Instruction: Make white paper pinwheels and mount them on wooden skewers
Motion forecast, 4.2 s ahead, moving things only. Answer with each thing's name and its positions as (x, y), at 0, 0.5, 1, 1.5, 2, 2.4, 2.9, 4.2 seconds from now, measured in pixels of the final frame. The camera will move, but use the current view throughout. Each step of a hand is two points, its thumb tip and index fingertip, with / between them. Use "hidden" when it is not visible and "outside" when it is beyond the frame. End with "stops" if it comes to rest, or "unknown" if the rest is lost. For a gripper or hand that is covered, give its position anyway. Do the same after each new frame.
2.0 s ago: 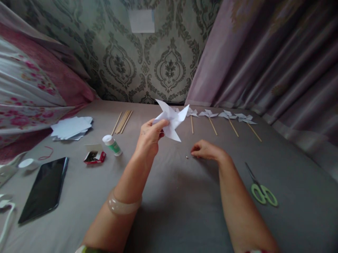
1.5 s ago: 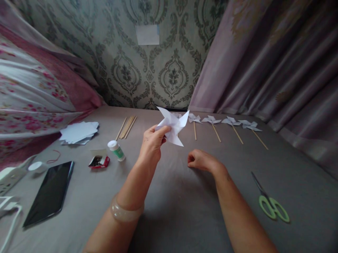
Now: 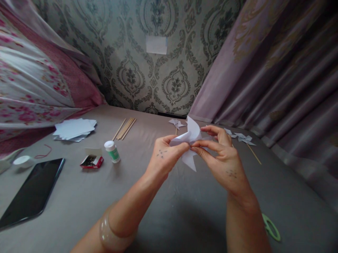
left hand: (192, 145)/(191, 147) (194, 145)/(192, 146) (194, 146)/(193, 148) (195, 147)/(194, 148) (194, 148)/(196, 147) (193, 146)/(193, 146) (192, 145)/(191, 144) (195, 145)/(189, 137)
right hand: (194, 145)/(191, 146) (195, 146)/(193, 146) (196, 146)/(194, 147) (196, 147)/(194, 148) (196, 146)/(195, 147) (193, 144)/(194, 147) (191, 144)/(203, 140) (195, 139)/(195, 138)

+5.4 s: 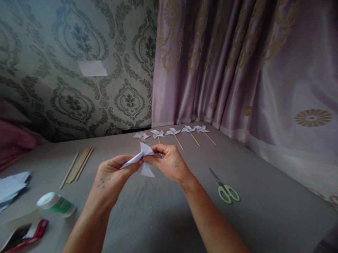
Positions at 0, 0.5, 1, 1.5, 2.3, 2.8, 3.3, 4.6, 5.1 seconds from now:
white paper pinwheel: (142, 157) (142, 158) (142, 157) (141, 152) (138, 152) (136, 150) (137, 150) (142, 157) (145, 150)
left hand: (145, 162)/(142, 160) (144, 163)/(142, 161) (144, 163)/(142, 161) (138, 156)/(139, 154) (134, 154)/(135, 155) (134, 157)/(135, 154) (136, 156)/(138, 154) (137, 160)/(139, 157) (131, 155)/(134, 154)
right hand: (139, 158)/(141, 156) (139, 158)/(142, 157) (141, 159)/(142, 157) (149, 145)/(146, 148) (154, 143)/(158, 133) (140, 159)/(142, 158) (144, 155)/(144, 157) (162, 141)/(165, 135) (149, 148)/(154, 144)

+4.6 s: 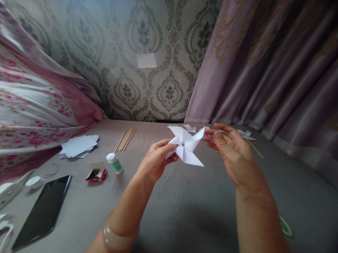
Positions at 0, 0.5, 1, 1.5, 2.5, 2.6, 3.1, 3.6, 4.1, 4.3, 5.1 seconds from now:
white paper pinwheel: (184, 144) (188, 138) (180, 138) (177, 144) (196, 150) (199, 154) (202, 156) (184, 145) (199, 149) (214, 149) (191, 149)
small metal thumbtack: (183, 143) (188, 138) (179, 138) (177, 143) hidden hidden hidden hidden hidden hidden (192, 148)
left hand: (180, 145)/(180, 143) (178, 139)/(177, 140) (176, 143)/(173, 141) (172, 147)/(170, 144) (172, 143)/(175, 140) (172, 143)/(175, 140) (183, 153)/(184, 150) (185, 152)/(181, 147) (184, 149)/(182, 145) (175, 146)/(175, 144) (188, 157)/(185, 152)
right hand: (214, 132)/(213, 128) (194, 137)/(196, 135) (191, 134)/(186, 140) (186, 140)/(182, 145) (195, 148)/(193, 149) (201, 151)/(196, 151) (199, 152)/(197, 154) (185, 145)/(185, 145) (198, 143)/(198, 144) (211, 146)/(210, 146) (193, 145)/(194, 147)

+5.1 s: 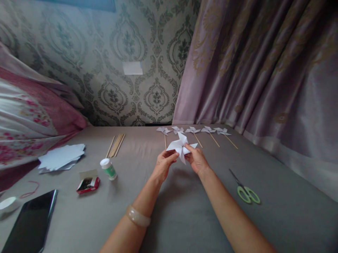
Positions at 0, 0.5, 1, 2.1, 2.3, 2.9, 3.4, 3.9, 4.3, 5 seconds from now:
white paper pinwheel: (182, 147) (187, 153) hidden (196, 167) (196, 166) (196, 165) (204, 153) (211, 130) (208, 134) (207, 135)
wooden skewer: hidden hidden hidden hidden hidden (151, 137) (171, 140) (184, 145) (189, 142) (193, 141)
left hand: (180, 154)/(177, 150) (186, 161)/(183, 158) (161, 152)/(161, 154) (125, 144)/(125, 143) (128, 142)/(124, 141) (153, 137)/(152, 138) (175, 137)/(174, 139) (192, 134)/(191, 132) (194, 139)/(193, 135) (199, 141)/(199, 137)
right hand: (183, 144)/(184, 146) (184, 152)/(185, 151) unknown

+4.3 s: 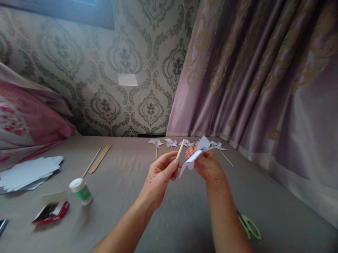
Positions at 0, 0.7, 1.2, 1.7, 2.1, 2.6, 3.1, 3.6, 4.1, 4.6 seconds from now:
white paper pinwheel: (196, 154) (195, 156) (197, 155) (196, 156) (197, 157) (197, 161) (182, 148) (175, 152) (169, 155) (168, 158)
wooden skewer: (176, 162) (180, 162) (179, 163) (180, 162) (180, 163) (180, 162) (171, 173) (164, 180) (164, 178) (162, 181)
left hand: (181, 160)/(181, 154) (185, 163)/(187, 157) (187, 165)/(189, 158) (186, 165)/(188, 159) (186, 166)/(189, 159) (182, 163)/(188, 159) (177, 162)/(178, 163) (173, 166)/(173, 166) (167, 166)/(169, 153) (170, 163)/(168, 156)
right hand: (196, 154)/(196, 154) (195, 155)/(195, 154) (195, 156)/(197, 153) (197, 155)/(198, 153) (196, 158)/(199, 154) (198, 158)/(200, 152) (182, 150)/(181, 149) (174, 153)/(175, 153) (169, 156)/(170, 155) (168, 159)/(167, 156)

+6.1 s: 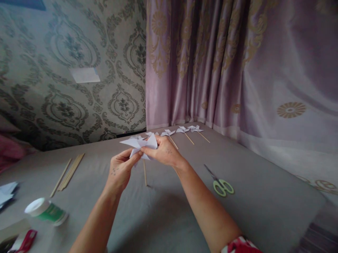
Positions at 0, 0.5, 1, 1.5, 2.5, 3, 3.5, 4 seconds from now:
white paper pinwheel: (140, 147) (141, 148) (143, 148) (135, 149) (143, 149) (140, 149) (146, 149) (148, 138)
wooden skewer: (145, 169) (145, 169) (143, 172) (136, 174) (139, 174) (139, 174) (144, 172) (150, 161)
left hand: (144, 153)/(142, 150) (145, 153)/(143, 150) (144, 154)/(146, 152) (136, 154)/(139, 154) (145, 154)/(146, 155) (143, 153)/(144, 154) (148, 175)/(150, 166) (154, 177)/(156, 174)
right hand: (141, 149)/(142, 148) (141, 150)/(141, 149) (141, 150)/(143, 149) (131, 152)/(139, 151) (137, 154)/(149, 152) (134, 154)/(145, 151) (143, 149)/(149, 147) (156, 134)/(156, 133)

